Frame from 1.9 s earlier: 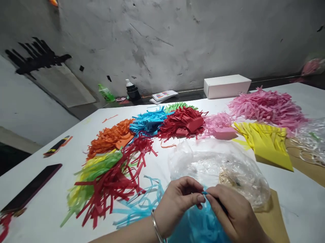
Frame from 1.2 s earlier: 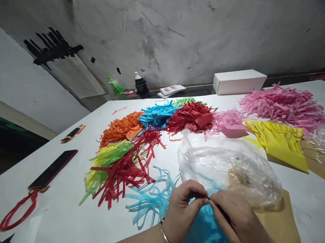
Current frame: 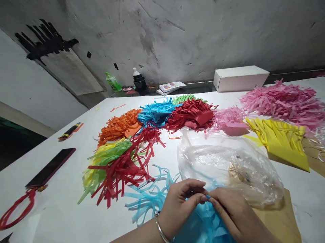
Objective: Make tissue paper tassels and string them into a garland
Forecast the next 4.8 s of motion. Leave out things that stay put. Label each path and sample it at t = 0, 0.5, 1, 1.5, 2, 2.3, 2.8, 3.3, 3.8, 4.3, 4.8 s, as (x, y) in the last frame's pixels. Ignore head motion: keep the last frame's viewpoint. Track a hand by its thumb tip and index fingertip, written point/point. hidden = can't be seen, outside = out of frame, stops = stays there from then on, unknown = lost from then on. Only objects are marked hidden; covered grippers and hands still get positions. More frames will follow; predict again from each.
light blue tissue tassel: (204, 219) (207, 218) (208, 223) (205, 227) (145, 165) (126, 168) stops
light blue fringed tissue sheet: (160, 202) (160, 202) (160, 202) (160, 202) (160, 202) (184, 214) (188, 221) outside (176, 241) (173, 235) (170, 231)
left hand: (206, 198)/(206, 188) (200, 195)/(210, 191) (201, 200)/(210, 195) (200, 194)/(207, 202) (108, 154)/(116, 151) outside/(184, 230) outside outside outside (159, 228)/outside (162, 226)/(162, 221)
right hand: (213, 203)/(209, 210) (213, 200)/(209, 206) (212, 201)/(208, 207) (213, 200)/(211, 209) (220, 182)/(215, 169) outside outside outside outside (191, 225)/(188, 226) outside/(176, 242)

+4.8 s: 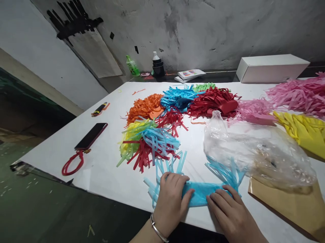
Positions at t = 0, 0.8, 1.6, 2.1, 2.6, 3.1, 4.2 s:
light blue fringed tissue sheet: (201, 193) (201, 195) (198, 199) (204, 201) (201, 202) (205, 202) (220, 214)
left hand: (191, 189)/(191, 185) (187, 190)/(187, 196) (192, 197)/(196, 204) (190, 194)/(191, 200) (196, 198)/(198, 201) (196, 198)/(196, 204) (226, 215)/(222, 219)
right hand: (214, 205)/(204, 202) (216, 188)/(218, 196) (207, 203)/(201, 204) (221, 201)/(218, 206) (207, 205)/(203, 203) (223, 206)/(215, 207) (232, 216)/(222, 209)

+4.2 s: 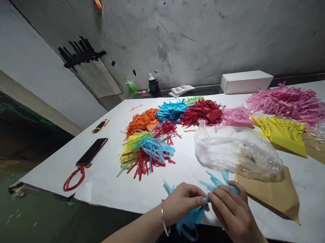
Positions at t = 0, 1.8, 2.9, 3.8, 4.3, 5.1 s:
light blue fringed tissue sheet: (206, 200) hidden (219, 197) (204, 195) (174, 167) (173, 163)
left hand: (210, 200)/(210, 208) (223, 149)/(227, 149) (222, 185)/(223, 185) (190, 199)/(198, 196) (164, 151)/(166, 145) (244, 110)/(245, 107)

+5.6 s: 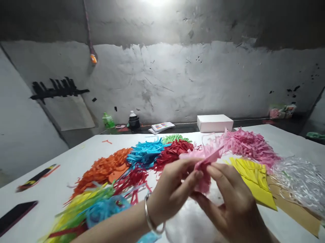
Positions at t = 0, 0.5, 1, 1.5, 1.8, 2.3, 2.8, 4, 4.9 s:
clear plastic bag of gold rings: (196, 219) (196, 219) (196, 219) (196, 219) (196, 219) (218, 219) (227, 204) stops
light pink fringed tissue stack: (204, 169) outside outside outside outside outside outside outside outside
left hand: (200, 171)/(207, 165) outside outside outside outside outside outside outside outside
right hand: (202, 186)/(205, 172) outside outside outside outside outside/(181, 223) outside outside outside

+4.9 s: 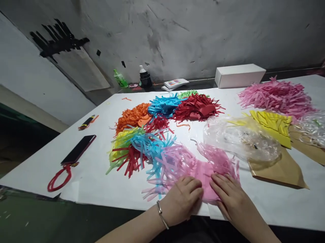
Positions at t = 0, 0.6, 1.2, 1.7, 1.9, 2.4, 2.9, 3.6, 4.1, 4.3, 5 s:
left hand: (200, 200)/(205, 194) (196, 196)/(201, 191) (198, 184)/(199, 191) (197, 187)/(198, 194) (197, 188)/(198, 194) (196, 190)/(198, 196) (196, 191)/(196, 199) (196, 190)/(197, 198) (193, 192)/(196, 196) (193, 189)/(194, 195) (203, 191)/(210, 190)
right hand: (216, 193)/(209, 181) (212, 200)/(211, 188) (221, 199)/(216, 196) (215, 201)/(212, 203) (216, 200)/(213, 205) (216, 201)/(214, 205) (213, 201)/(215, 206) (217, 198)/(216, 206) (207, 199)/(205, 198) (205, 193)/(200, 191) (224, 197)/(214, 187)

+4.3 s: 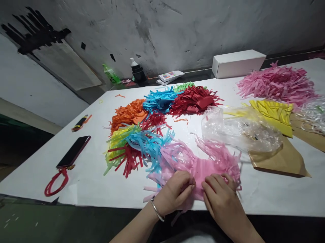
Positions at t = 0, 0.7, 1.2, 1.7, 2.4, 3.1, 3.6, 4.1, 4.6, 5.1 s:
light pink fringed tissue stack: (203, 175) (208, 178) (211, 178) (206, 175) (205, 180) stops
left hand: (194, 186)/(194, 192) (203, 187)/(210, 185) (197, 186)/(207, 184) (190, 181)/(200, 176) (193, 173)/(193, 180) (200, 176)/(202, 170) (198, 186)/(200, 188) (197, 174)/(196, 179) (202, 181)/(204, 182) (198, 179)/(201, 180)
right hand: (206, 188)/(201, 187) (225, 191)/(215, 182) (249, 190)/(249, 175) (234, 186)/(231, 174) (216, 173)/(215, 179) (215, 181)/(207, 179) (220, 190)/(212, 188) (216, 181)/(210, 179) (214, 184)/(209, 187) (221, 180)/(215, 179)

